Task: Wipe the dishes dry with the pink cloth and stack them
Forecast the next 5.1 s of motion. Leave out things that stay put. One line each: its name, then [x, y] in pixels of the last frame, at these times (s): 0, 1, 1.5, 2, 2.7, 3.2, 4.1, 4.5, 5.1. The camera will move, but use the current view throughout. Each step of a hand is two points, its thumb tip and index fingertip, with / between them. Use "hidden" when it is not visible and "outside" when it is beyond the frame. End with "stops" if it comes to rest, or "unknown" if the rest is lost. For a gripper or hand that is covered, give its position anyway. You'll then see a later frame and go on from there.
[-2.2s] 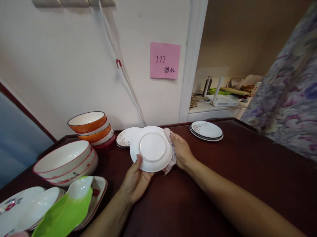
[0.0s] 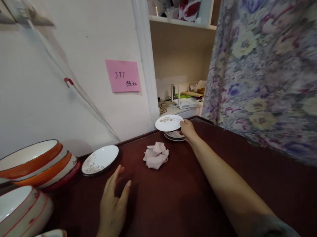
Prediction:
small white floral plate: [169, 123] [180, 129] [178, 129] [177, 130] [178, 132] stops
small white floral plate: [101, 159] [101, 159] [101, 159] [101, 159] [101, 159] [100, 166] [117, 176] [119, 173] [123, 176]
pink cloth: [156, 155] [156, 155] [156, 155] [156, 155] [156, 155] [156, 155] [156, 155] [150, 156] [116, 177]
left hand: [129, 181]/[119, 166] [130, 180]/[123, 168] [130, 180]/[124, 169] [131, 180]/[126, 169] [113, 182]/[123, 183] [112, 183]/[123, 186] [110, 180]/[117, 170] [104, 179]/[113, 169] [100, 180]/[116, 167]
right hand: [180, 123]/[176, 121] [190, 130]/[191, 130] [189, 130]/[189, 132] [186, 129]/[189, 132] [123, 161]/[118, 157] [113, 171]/[111, 169] [144, 179]/[136, 170] [153, 156]/[151, 154] [121, 182]/[113, 172]

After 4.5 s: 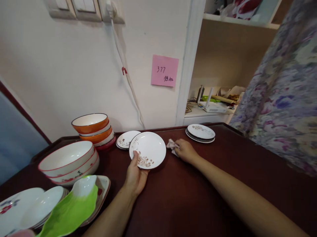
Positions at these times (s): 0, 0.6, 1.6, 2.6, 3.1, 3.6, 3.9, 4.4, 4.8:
small white floral plate: [148, 150] [151, 154] [166, 170] [174, 181] [155, 152] [168, 162] [174, 172] [157, 153] [164, 159]
pink cloth: [172, 145] [147, 152] [151, 153] [160, 156] [165, 140] [165, 141] [160, 154] [166, 138] [165, 139]
left hand: [138, 150]/[143, 146] [135, 150]/[145, 145] [159, 167]/[159, 159] [163, 168]/[160, 154] [156, 158]/[149, 149] [163, 169]/[160, 155] [166, 175]/[166, 158] [159, 160]/[152, 149] [161, 166]/[159, 155]
right hand: [175, 146]/[173, 144] [151, 157]/[144, 148] [158, 151]/[152, 146] [164, 156]/[160, 154] [164, 139]/[165, 139] [166, 143]/[164, 141] [165, 152]/[161, 152] [166, 138]/[165, 139] [165, 140]/[165, 139]

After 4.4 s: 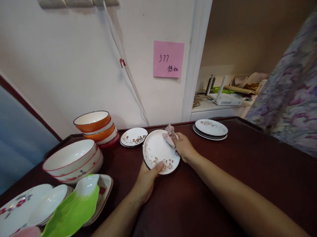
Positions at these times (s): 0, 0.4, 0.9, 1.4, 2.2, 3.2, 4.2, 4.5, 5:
small white floral plate: [161, 152] [168, 158] [177, 178] [161, 155] [171, 174] [160, 154] [163, 161] [165, 157] [161, 156]
pink cloth: [170, 136] [170, 136] [162, 154] [169, 140] [162, 148] [148, 162] [170, 152] [151, 174] [175, 147]
left hand: [163, 160]/[155, 148] [165, 167]/[163, 154] [167, 173]/[170, 161] [157, 157]/[154, 147] [145, 152]/[165, 154] [140, 151]/[157, 149] [146, 150]/[158, 147] [141, 151]/[160, 152] [155, 155]/[155, 150]
right hand: [170, 136]/[170, 136] [170, 138]/[169, 136] [166, 153]/[162, 152] [170, 139]/[170, 140] [165, 146]/[162, 145] [154, 177]/[145, 164] [173, 161]/[162, 151] [154, 180]/[144, 168] [179, 144]/[174, 135]

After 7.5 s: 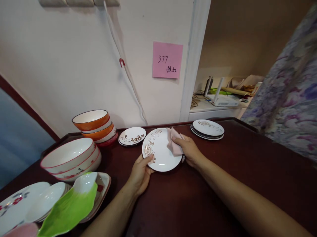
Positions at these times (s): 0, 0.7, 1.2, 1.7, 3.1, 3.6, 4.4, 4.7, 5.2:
small white floral plate: [162, 149] [159, 147] [152, 144] [156, 138] [162, 147] [159, 149] [169, 168] [161, 156] [149, 148]
pink cloth: [175, 142] [173, 143] [165, 156] [169, 138] [149, 147] [161, 135] [168, 143] [167, 135] [143, 171]
left hand: [153, 154]/[153, 147] [151, 153]/[150, 146] [149, 153]/[144, 144] [138, 148]/[148, 145] [151, 158]/[149, 145] [158, 159]/[154, 145] [151, 158]/[161, 155] [149, 152]/[156, 147] [137, 150]/[153, 151]
right hand: [172, 137]/[171, 138] [170, 140]/[170, 140] [160, 152]/[159, 157] [174, 145]/[168, 141] [159, 161]/[150, 151] [166, 145]/[162, 132] [168, 150]/[166, 142] [170, 143]/[165, 138] [147, 187]/[141, 167]

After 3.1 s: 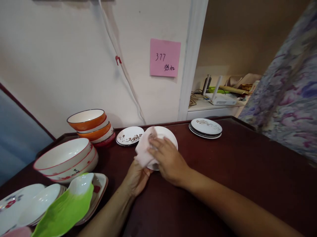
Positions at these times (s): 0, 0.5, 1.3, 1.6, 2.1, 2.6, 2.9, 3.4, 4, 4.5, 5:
small white floral plate: [159, 146] [157, 149] [166, 168] [159, 156] [146, 147] [160, 159] [159, 152] [150, 151] [159, 137] [153, 151] [158, 155]
pink cloth: [146, 147] [159, 134] [165, 142] [165, 134] [140, 172] [161, 142] [143, 166] [166, 153] [173, 153] [176, 161] [148, 156]
left hand: [149, 158]/[146, 145] [155, 158]/[152, 145] [149, 158]/[159, 155] [147, 152]/[153, 147] [134, 150]/[151, 150] [146, 151]/[155, 146] [132, 150]/[153, 149] [133, 148]/[142, 142] [135, 149]/[150, 152] [142, 150]/[149, 145] [138, 149]/[152, 145]
right hand: [157, 161]/[147, 151] [163, 145]/[159, 132] [166, 149]/[164, 142] [167, 142]/[162, 137] [144, 187]/[138, 167] [162, 147]/[161, 134] [149, 181]/[141, 165] [167, 153]/[169, 150] [172, 138]/[169, 139] [168, 138]/[169, 146] [152, 165]/[145, 153]

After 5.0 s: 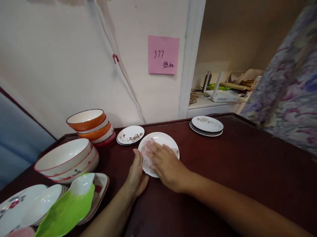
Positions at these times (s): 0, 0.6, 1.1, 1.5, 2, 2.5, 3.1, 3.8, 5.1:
small white floral plate: [159, 153] [162, 157] [157, 154] [160, 156] [153, 151] [148, 148] [167, 129] [211, 118] [206, 120]
pink cloth: [149, 155] [151, 157] [165, 139] [150, 162] [165, 142] [193, 162] stops
left hand: [139, 149]/[152, 144] [138, 149]/[153, 144] [137, 147]/[149, 142] [138, 149]/[153, 145] [139, 147]/[147, 142] [134, 147]/[140, 140] [140, 145]/[150, 142] [151, 150]/[154, 145] [153, 151]/[154, 146]
right hand: [153, 164]/[145, 152] [153, 169]/[142, 156] [167, 148]/[158, 143] [154, 173]/[139, 163] [169, 149]/[161, 147] [176, 144]/[172, 145] [185, 127]/[180, 126] [223, 123]/[220, 122] [216, 123]/[215, 124]

